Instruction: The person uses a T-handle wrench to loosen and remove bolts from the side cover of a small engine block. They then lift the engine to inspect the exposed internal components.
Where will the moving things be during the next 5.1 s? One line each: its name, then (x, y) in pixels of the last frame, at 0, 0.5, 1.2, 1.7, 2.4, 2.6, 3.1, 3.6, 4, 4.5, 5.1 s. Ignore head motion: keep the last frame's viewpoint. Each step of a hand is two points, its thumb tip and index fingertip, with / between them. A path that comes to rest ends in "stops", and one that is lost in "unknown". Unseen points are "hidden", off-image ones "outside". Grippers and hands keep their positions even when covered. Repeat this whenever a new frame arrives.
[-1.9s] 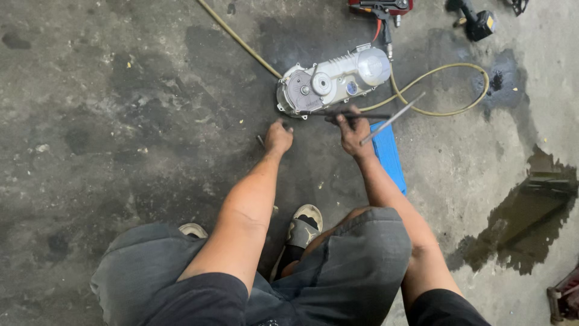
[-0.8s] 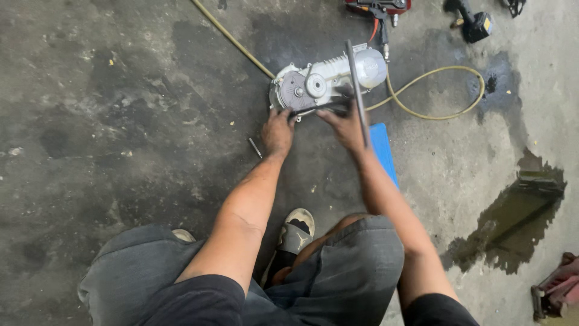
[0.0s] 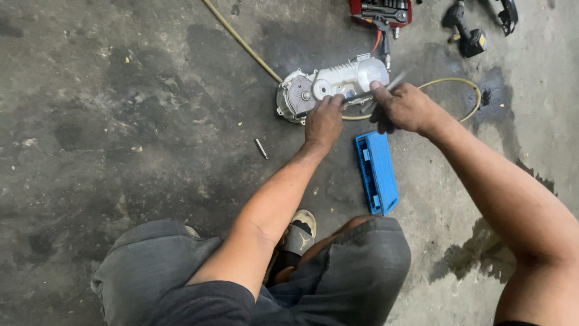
T-handle wrench: (366, 96) (379, 111) (367, 103) (372, 97) (376, 96) (374, 94) (379, 100) (375, 99) (377, 98) (373, 98) (382, 96)
left hand: (342, 107)/(341, 94) (338, 116)/(345, 103) (332, 111)/(339, 100) (330, 112)/(336, 100) (328, 111)/(332, 100) (328, 112)/(333, 103) (330, 112)/(334, 103) (328, 113)/(332, 103) (328, 113)/(331, 102) (329, 112)/(332, 102) (324, 114)/(328, 104)
right hand: (375, 87)/(383, 119) (387, 98)/(398, 113) (377, 110)/(384, 105) (398, 102)/(378, 67) (402, 88)/(403, 64) (392, 106)/(389, 79) (391, 101)/(401, 92) (379, 93)/(397, 89) (380, 99)/(398, 95) (380, 85)/(399, 105) (388, 99)/(402, 90)

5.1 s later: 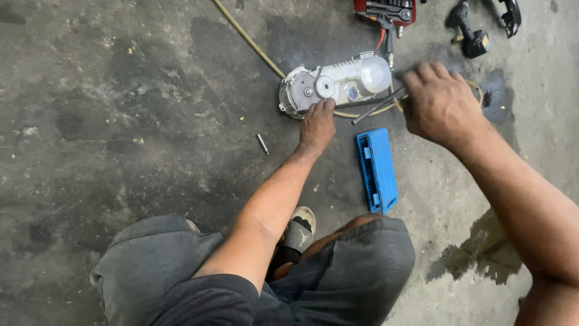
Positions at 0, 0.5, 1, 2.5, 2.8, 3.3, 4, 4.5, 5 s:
T-handle wrench: (385, 100) (373, 100) (312, 54) (277, 41) (282, 40) (284, 39) (286, 42) (286, 47) (275, 50)
left hand: (327, 117)/(331, 107) (330, 116)/(328, 105) (312, 66)/(309, 54) (290, 38)/(289, 34) (295, 43)/(292, 36) (295, 45)/(294, 39) (296, 48)/(292, 35) (295, 52)/(289, 40) (287, 58)/(280, 45)
right hand: (391, 102)/(405, 94) (379, 94)/(393, 103) (345, 79)/(341, 82) (302, 114)/(303, 112) (301, 112)/(303, 110) (303, 114)/(304, 111) (300, 112)/(305, 111) (298, 114)/(303, 110) (304, 128)/(313, 130)

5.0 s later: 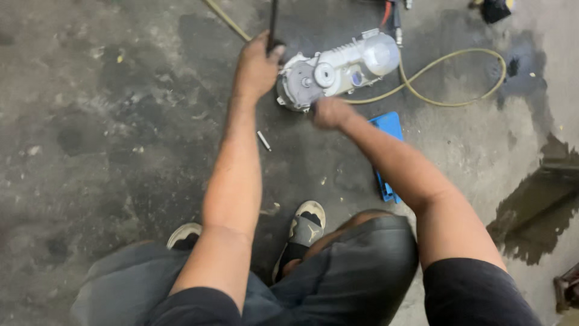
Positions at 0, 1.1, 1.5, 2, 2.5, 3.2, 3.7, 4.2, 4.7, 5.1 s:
T-handle wrench: (271, 41) (281, 70) (296, 71) (310, 71) (361, 69) (419, 37) (379, 62) (334, 131) (364, 101) (349, 98)
left hand: (283, 48)/(276, 35) (303, 68)/(299, 66) (313, 87)/(315, 62) (328, 87)/(327, 62) (378, 81)/(377, 58) (441, 39)/(438, 29) (401, 75)/(395, 68) (346, 136)/(342, 119) (316, 100)/(316, 89) (316, 99)/(316, 91)
right hand: (311, 120)/(321, 121) (260, 141)/(261, 134) (245, 141)/(248, 133) (313, 85)/(320, 81) (311, 88)/(318, 81) (308, 96)/(314, 92) (350, 119)/(349, 102) (332, 150)/(336, 138) (359, 145)/(370, 126) (348, 142)/(357, 119)

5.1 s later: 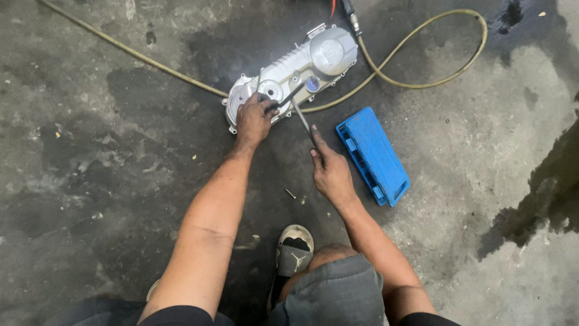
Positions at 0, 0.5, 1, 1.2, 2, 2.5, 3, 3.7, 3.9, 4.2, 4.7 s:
T-handle wrench: (298, 109) (296, 108) (299, 102) (356, 86) (335, 75) (323, 45) (318, 57) (288, 140) (307, 106) (300, 133) (321, 116)
silver engine side cover: (291, 80) (291, 80) (291, 80) (291, 80) (291, 80) (291, 80) (291, 80) (291, 80) (291, 80) (291, 80) (304, 89)
left hand: (278, 113)/(276, 104) (278, 112)/(276, 103) (278, 112)/(276, 103) (277, 112)/(277, 101) (274, 112)/(274, 99) (275, 118)/(274, 100) (276, 128)/(253, 74) (264, 145)/(250, 96) (264, 147)/(250, 99) (267, 140)/(253, 92) (269, 142)/(254, 91)
right hand: (312, 154)/(314, 128) (311, 153)/(313, 126) (314, 149)/(320, 124) (338, 129)/(342, 109) (352, 50)/(344, 38) (324, 25)/outside (308, 53)/(314, 46) (298, 153)/(289, 139) (325, 117)/(308, 105) (285, 126)/(302, 109) (313, 94)/(315, 68)

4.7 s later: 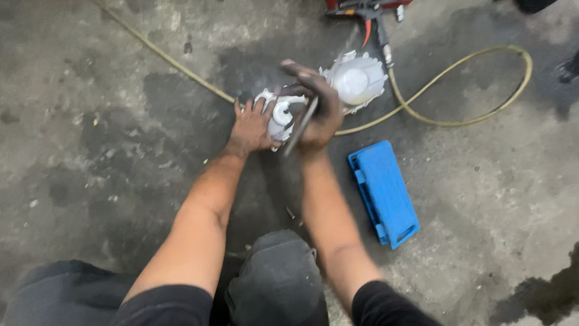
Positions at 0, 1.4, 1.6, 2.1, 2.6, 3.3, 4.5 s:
T-handle wrench: (308, 113) (297, 129) (323, 125) (331, 93) (328, 69) (301, 57) (306, 188)
silver engine side cover: (312, 98) (308, 122) (322, 122) (306, 111) (306, 92) (303, 83) (303, 104)
left hand: (279, 147)/(272, 98) (252, 137)/(247, 116) (258, 143)/(253, 128) (259, 150)/(252, 142) (262, 145)/(264, 129) (266, 151)/(265, 140) (265, 161)/(270, 153)
right hand: (301, 90)/(308, 67) (303, 89)/(315, 71) (337, 106)/(384, 89) (352, 107)/(366, 89) (379, 66)/(364, 72) (328, 74)/(325, 68) (326, 181)/(326, 170)

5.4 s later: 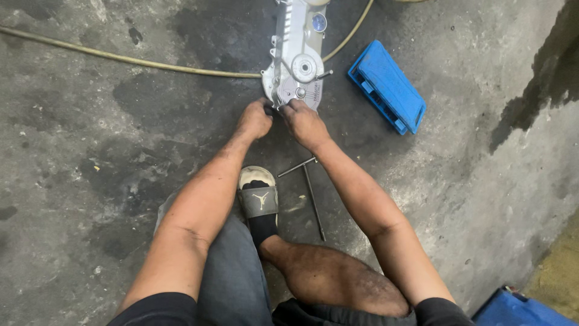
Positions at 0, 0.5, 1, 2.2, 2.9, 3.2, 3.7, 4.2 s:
left hand: (269, 116)/(270, 105) (265, 118)/(262, 105) (258, 118)/(254, 104) stops
right hand: (285, 115)/(284, 110) (288, 114)/(284, 106) (290, 116)/(287, 108) (287, 115)/(290, 112) (288, 115)/(293, 112) (287, 116)/(293, 112) (286, 115)/(291, 109) (289, 111)/(300, 117)

